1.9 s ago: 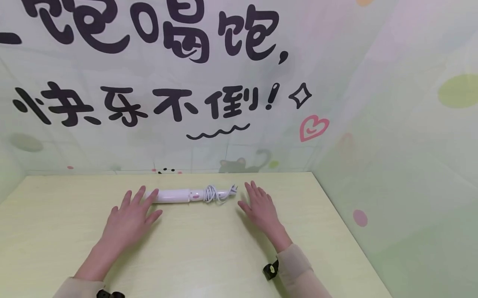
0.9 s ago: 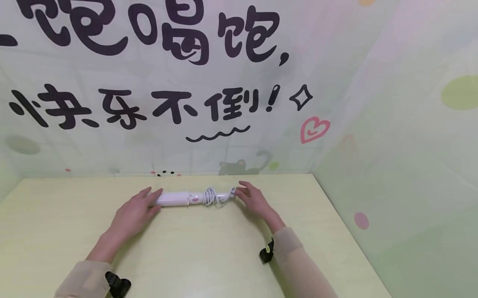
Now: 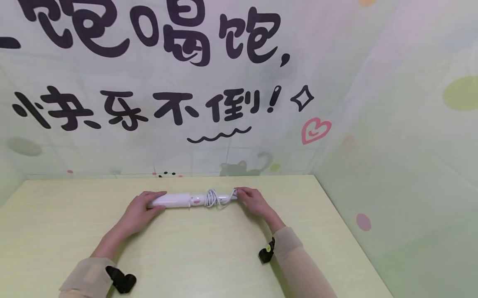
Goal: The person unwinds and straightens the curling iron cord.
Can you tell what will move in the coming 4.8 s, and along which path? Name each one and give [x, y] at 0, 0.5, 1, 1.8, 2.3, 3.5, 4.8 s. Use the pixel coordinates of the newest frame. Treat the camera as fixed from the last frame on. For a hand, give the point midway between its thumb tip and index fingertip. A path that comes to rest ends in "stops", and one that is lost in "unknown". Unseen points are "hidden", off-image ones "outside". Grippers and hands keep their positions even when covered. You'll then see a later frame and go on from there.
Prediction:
white curling iron with cord: [188, 200] [188, 203] [187, 205] [189, 207] [191, 210] [188, 209] [187, 206]
left hand: [159, 199] [159, 202] [155, 203] [155, 204] [155, 209] [151, 208] [151, 207]
right hand: [229, 190] [229, 193] [230, 196] [238, 195] [240, 199] [239, 197] [243, 193]

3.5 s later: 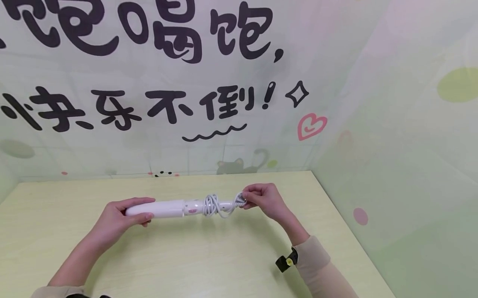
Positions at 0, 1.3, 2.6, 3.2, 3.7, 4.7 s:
white curling iron with cord: [184, 208] [182, 206] [179, 204] [180, 210] [174, 202] [168, 203]
left hand: [146, 208] [146, 207] [143, 206] [144, 210] [137, 206] [131, 207]
right hand: [235, 195] [239, 191] [229, 196] [234, 197] [238, 200] [260, 200]

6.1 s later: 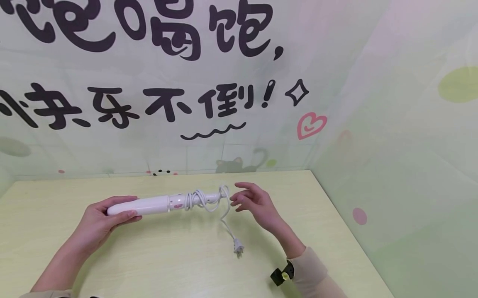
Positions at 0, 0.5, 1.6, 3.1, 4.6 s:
white curling iron with cord: [168, 203] [170, 204] [170, 206] [159, 213] hidden
left hand: [130, 206] [131, 207] [133, 208] [119, 214] unknown
right hand: [229, 192] [223, 191] [225, 194] [265, 184] [259, 195]

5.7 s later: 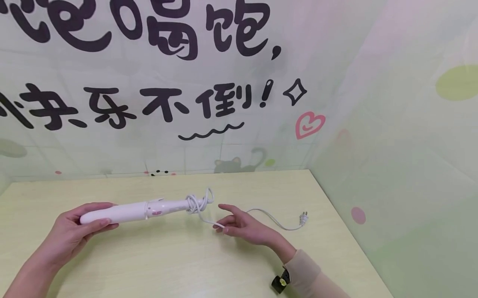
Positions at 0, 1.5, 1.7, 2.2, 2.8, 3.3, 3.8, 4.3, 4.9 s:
white curling iron with cord: [146, 209] [137, 217] [131, 213] [123, 208] [124, 217] [124, 229] [118, 225] [116, 221] [117, 221]
left hand: [105, 213] [95, 218] [88, 215] [79, 214] [78, 221] [81, 230] [73, 228] [69, 225] [71, 225]
right hand: [215, 217] [240, 197] [242, 196] [249, 200] [260, 189] [265, 183] [263, 189] [255, 192] [241, 181]

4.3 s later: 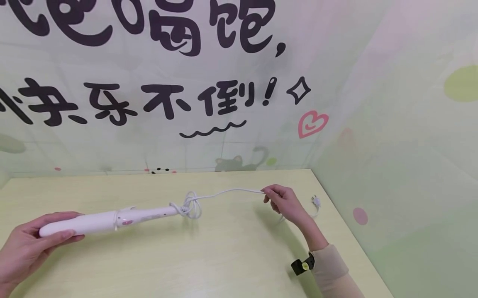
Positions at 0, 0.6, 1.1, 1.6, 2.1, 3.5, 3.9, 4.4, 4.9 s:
white curling iron with cord: [116, 219] [117, 219] [119, 223] [122, 222] [120, 223] [101, 228] [98, 223] stops
left hand: [68, 223] [70, 223] [72, 225] [77, 223] [75, 224] [53, 227] [49, 225] stops
right hand: [257, 191] [243, 180] [216, 189] [207, 202] [211, 211] [245, 187] [244, 192] [235, 200] [230, 188]

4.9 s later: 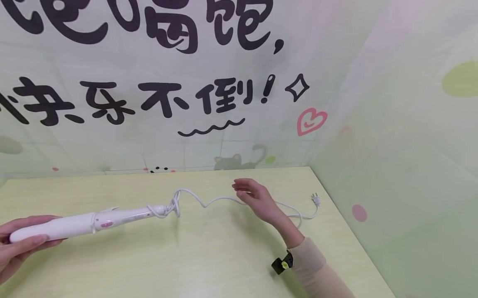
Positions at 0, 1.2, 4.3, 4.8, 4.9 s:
white curling iron with cord: [95, 222] [99, 221] [82, 221] [84, 220] hidden
right hand: [229, 187] [199, 200] [227, 193] [224, 182] [223, 176]

